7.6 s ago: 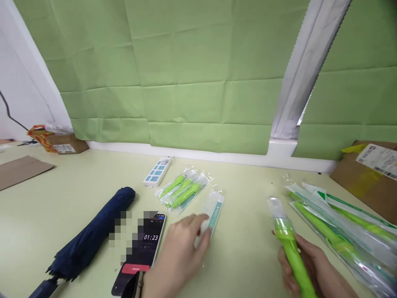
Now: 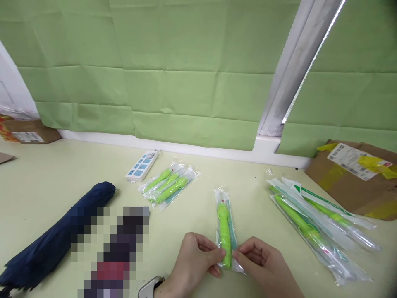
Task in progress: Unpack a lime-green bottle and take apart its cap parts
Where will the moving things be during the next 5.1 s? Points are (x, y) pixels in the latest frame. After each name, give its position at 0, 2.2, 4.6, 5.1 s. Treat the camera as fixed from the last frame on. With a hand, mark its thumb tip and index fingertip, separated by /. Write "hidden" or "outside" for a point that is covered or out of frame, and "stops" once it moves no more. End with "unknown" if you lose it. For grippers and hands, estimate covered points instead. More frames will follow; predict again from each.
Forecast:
lime-green bottle with clear cap: (224, 234) (178, 197) (174, 198) (174, 198)
clear plastic bag with teal label: (225, 229) (179, 198) (176, 200) (176, 200)
lime-green bottle: (296, 218) (296, 218) (251, 267) (254, 269)
clear plastic bag with teal label: (307, 229) (307, 229) (274, 287) outside
left hand: (230, 247)/(216, 252) (186, 220)/(192, 214) unknown
right hand: (232, 251)/(240, 260) (267, 227)/(266, 222) (274, 262)/(261, 246) (271, 272)/(263, 262)

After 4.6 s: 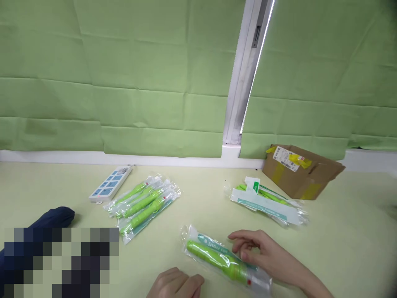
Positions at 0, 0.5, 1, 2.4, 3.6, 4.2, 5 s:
lime-green bottle: (218, 259) (217, 258) (207, 267) (175, 252) (173, 247) stops
clear plastic bag with teal label: (225, 260) (226, 263) (213, 268) (184, 260) (183, 255) (185, 252) (181, 249)
clear dome cap: (256, 280) (258, 283) (247, 293) (207, 268) (206, 264) (207, 256) (210, 252)
white inner cap with red dot: (251, 280) (252, 280) (242, 289) (202, 266) (200, 260) (201, 254) (203, 250)
right hand: (238, 250)/(229, 240) (236, 259)/(231, 253) (227, 278)/(221, 272) (207, 250)/(212, 257) (224, 266)/(217, 278) (222, 262)/(221, 267) (213, 250)/(213, 249)

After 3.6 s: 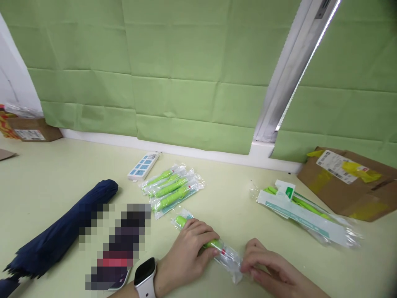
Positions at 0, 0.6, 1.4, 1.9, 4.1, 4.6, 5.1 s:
lime-green bottle: (200, 234) (199, 233) (198, 233) (264, 232) (207, 272) (208, 256) (209, 240)
clear plastic bag with teal label: (210, 243) (209, 241) (206, 237) (203, 234) (219, 250) stops
clear dome cap: (231, 257) (232, 251) (233, 247) (296, 220) hidden hidden (227, 217)
white inner cap with red dot: (225, 252) (225, 247) (226, 243) (292, 219) hidden hidden (224, 222)
left hand: (219, 250)/(223, 244) (214, 244)/(221, 239) (211, 238)/(217, 232) (208, 236)/(213, 230) (193, 257)/(197, 264) (221, 249)/(215, 210) (219, 234)/(222, 233)
right hand: (252, 266)/(243, 274) (246, 260)/(245, 264) (237, 246)/(236, 245) (297, 212)/(293, 211) unknown

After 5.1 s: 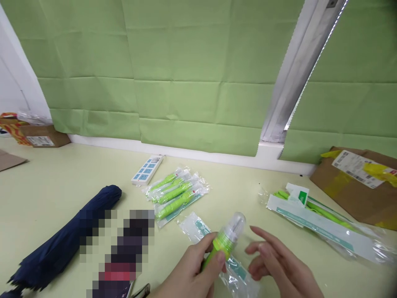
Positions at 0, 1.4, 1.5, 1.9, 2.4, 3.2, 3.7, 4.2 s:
lime-green bottle: (215, 253) (215, 266) (214, 267) (213, 256) (210, 266) (217, 263) (217, 267) (217, 269)
clear dome cap: (234, 228) (251, 269) (250, 270) (249, 258) (247, 271) (248, 255) (253, 257) (262, 251)
white inner cap with red dot: (231, 233) (244, 268) (244, 269) (243, 258) (242, 270) (242, 259) (244, 262) (240, 256)
left hand: (226, 248)/(230, 246) (215, 260)/(206, 278) (214, 258)/(205, 277) (215, 258)/(215, 266) (212, 260)/(202, 279) (219, 251)/(212, 276) (231, 277)/(229, 261) (231, 264)/(231, 268)
right hand: (261, 244)/(248, 231) (240, 261)/(235, 270) (242, 265)/(235, 271) (245, 249)/(237, 252) (241, 275)/(232, 273) (246, 264)/(240, 240) (247, 268)/(242, 232) (259, 258)/(257, 233)

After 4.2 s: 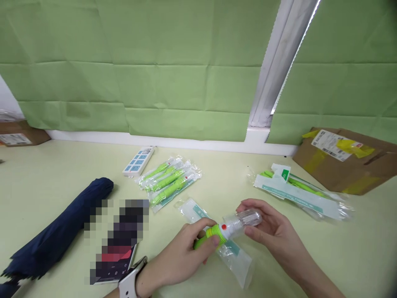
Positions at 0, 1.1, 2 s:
lime-green bottle: (208, 238) (209, 240) (205, 250)
clear dome cap: (247, 219) (275, 210) (258, 210)
white inner cap with red dot: (229, 226) (248, 208) (242, 218)
right hand: (244, 224)/(243, 205) (256, 204)/(259, 204) (252, 203)/(253, 203)

